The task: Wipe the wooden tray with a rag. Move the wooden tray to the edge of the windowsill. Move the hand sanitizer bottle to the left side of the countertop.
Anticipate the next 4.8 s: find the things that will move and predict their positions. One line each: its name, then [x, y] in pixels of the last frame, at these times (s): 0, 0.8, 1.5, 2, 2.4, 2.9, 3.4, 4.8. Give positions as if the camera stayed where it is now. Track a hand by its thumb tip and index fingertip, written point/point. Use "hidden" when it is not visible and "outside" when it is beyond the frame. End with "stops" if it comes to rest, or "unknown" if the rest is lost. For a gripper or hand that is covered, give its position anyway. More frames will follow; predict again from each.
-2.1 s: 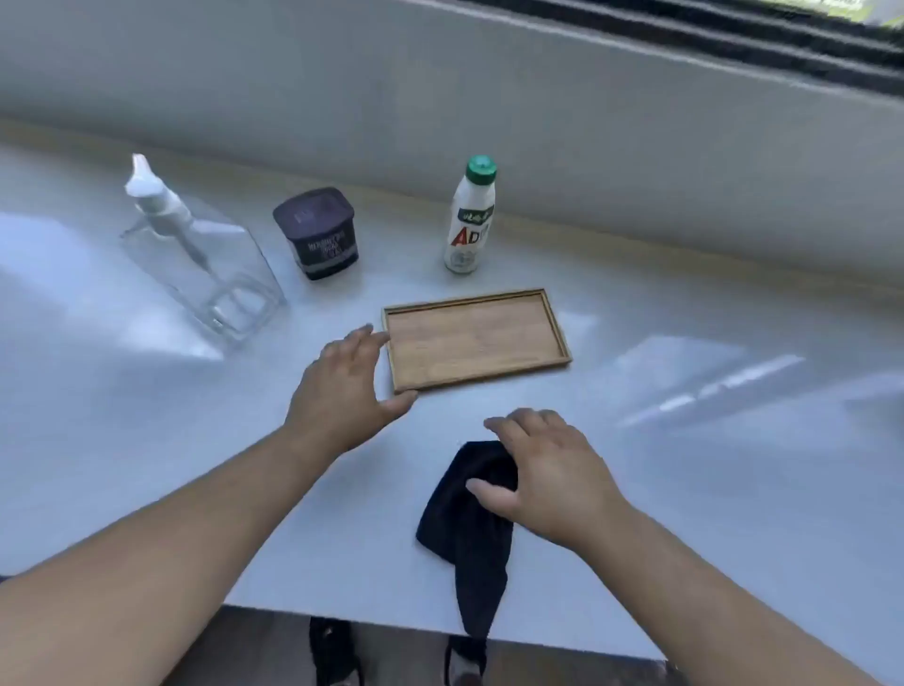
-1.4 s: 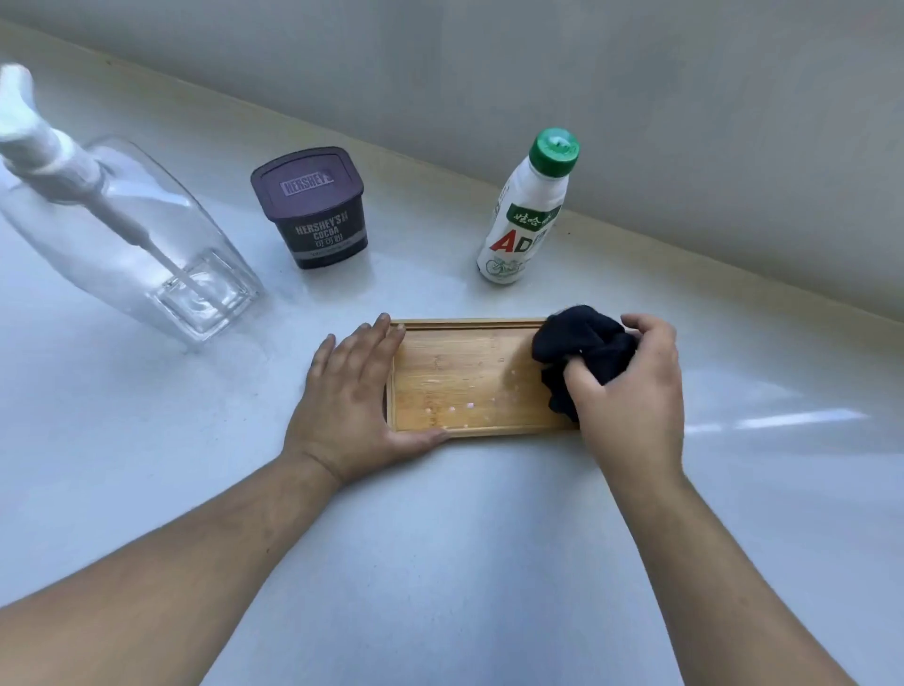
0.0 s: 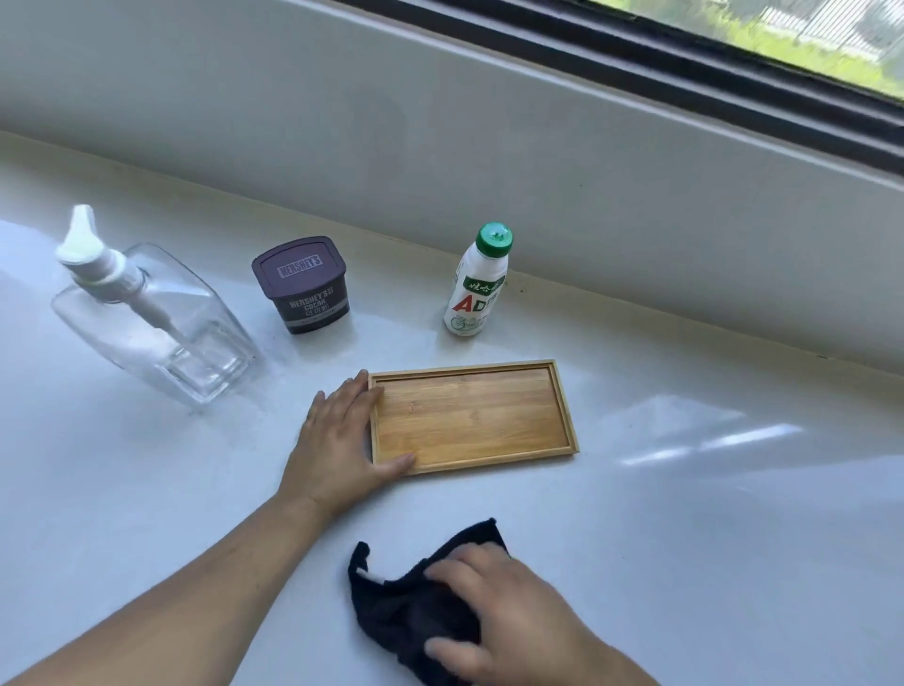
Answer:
wooden tray: [472, 416] [686, 444] [735, 378] [734, 355] stops
black rag: [427, 605] hidden hidden [403, 580] stops
clear pump sanitizer bottle: [155, 320] [155, 320] [155, 320] [155, 320] [155, 320] [155, 320] [186, 310] hidden
left hand: [415, 455]/[378, 388] [691, 462]/[659, 416] [804, 382]/[761, 353] [707, 403]/[669, 363] [197, 541]/[100, 460] outside [179, 347]/[85, 263] unknown
right hand: [430, 637]/[422, 566] outside/[853, 446] outside [825, 446]/[818, 421] [493, 452]/[508, 371] [215, 397]/[262, 316] [226, 346]/[246, 309] unknown

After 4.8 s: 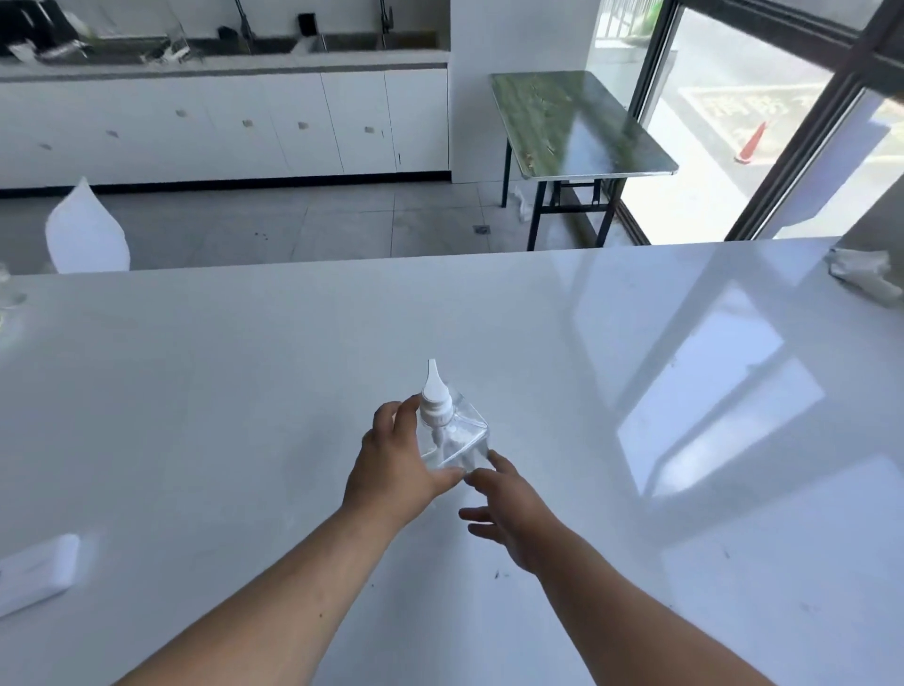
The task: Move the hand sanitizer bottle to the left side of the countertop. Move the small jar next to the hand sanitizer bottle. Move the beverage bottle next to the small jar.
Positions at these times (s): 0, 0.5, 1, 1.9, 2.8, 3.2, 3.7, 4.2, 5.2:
clear pump sanitizer bottle: [452, 430] [436, 441] stops
small purple cocoa jar: outside outside outside outside [562, 438] [565, 443] [545, 442] stops
left hand: [465, 470]/[421, 397] [591, 373]/[560, 319] outside outside [576, 462]/[550, 398] [566, 467]/[549, 405] [891, 495]/[860, 430] unknown
right hand: [468, 479]/[484, 450] [710, 419]/[730, 384] outside outside [573, 471]/[568, 446] [572, 473]/[576, 446] outside unknown

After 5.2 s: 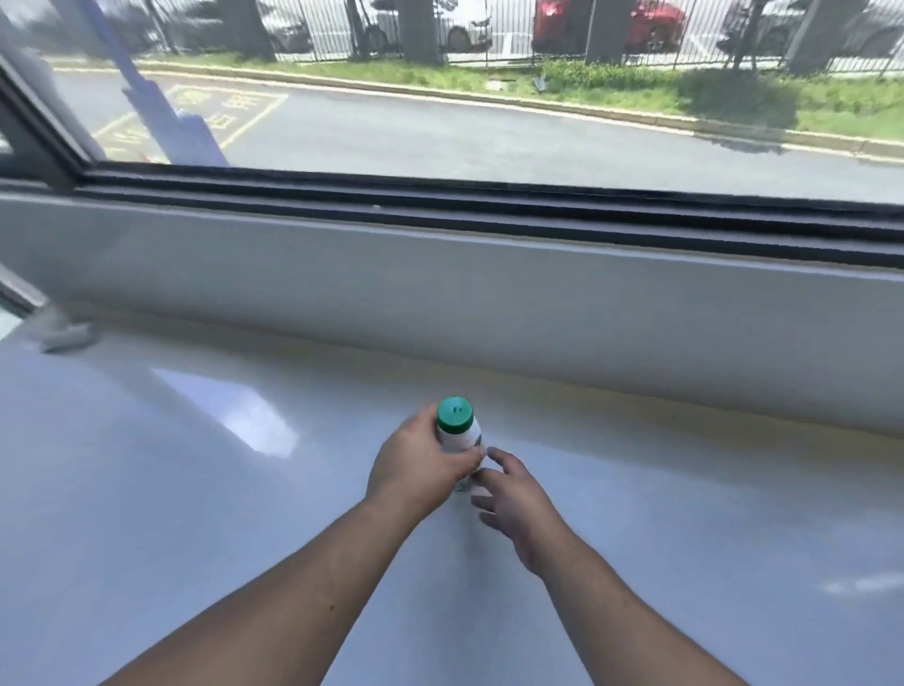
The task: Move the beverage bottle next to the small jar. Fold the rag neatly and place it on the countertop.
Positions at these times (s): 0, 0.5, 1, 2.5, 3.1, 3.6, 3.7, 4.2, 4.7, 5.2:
black rag: outside outside outside outside outside outside outside [818, 667] [781, 592] [774, 585]
white beverage bottle with green cap: [459, 438] outside outside hidden hidden hidden hidden hidden hidden hidden
left hand: [482, 448]/[457, 421] outside outside unknown
right hand: [475, 475]/[483, 450] outside outside unknown

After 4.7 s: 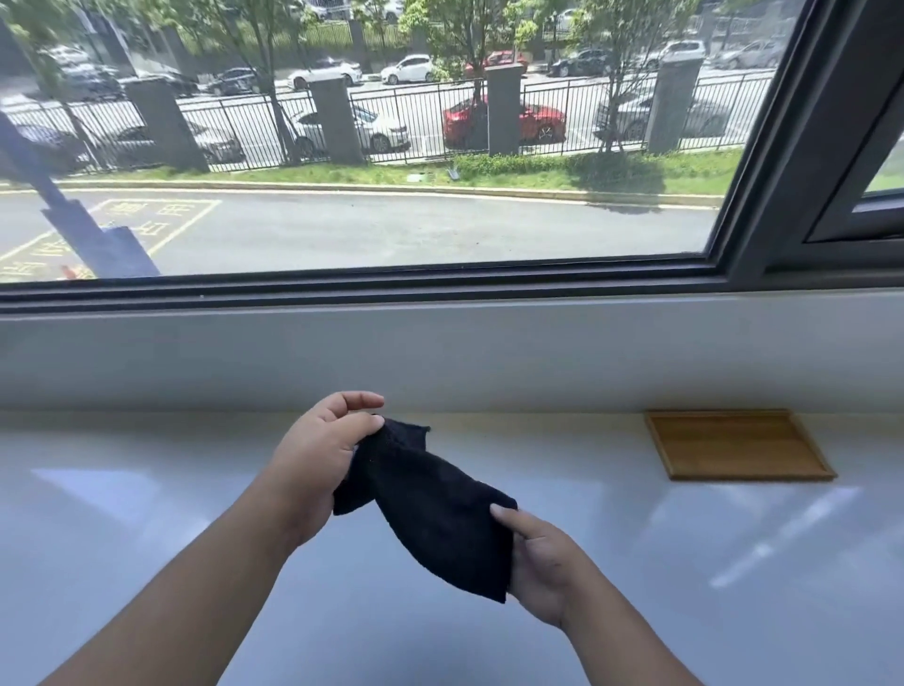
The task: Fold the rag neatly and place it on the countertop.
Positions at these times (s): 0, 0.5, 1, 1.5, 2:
black rag: [431, 506] [432, 509] [381, 452] [367, 480] [410, 471]
left hand: [378, 423]/[388, 406] [348, 503]/[357, 486] [334, 398]/[336, 410] [394, 447]/[414, 435] [409, 448]/[404, 435]
right hand: [490, 511]/[470, 505] [536, 477]/[523, 448] [522, 420]/[514, 426] [426, 466]/[421, 444] [465, 459]/[458, 428]

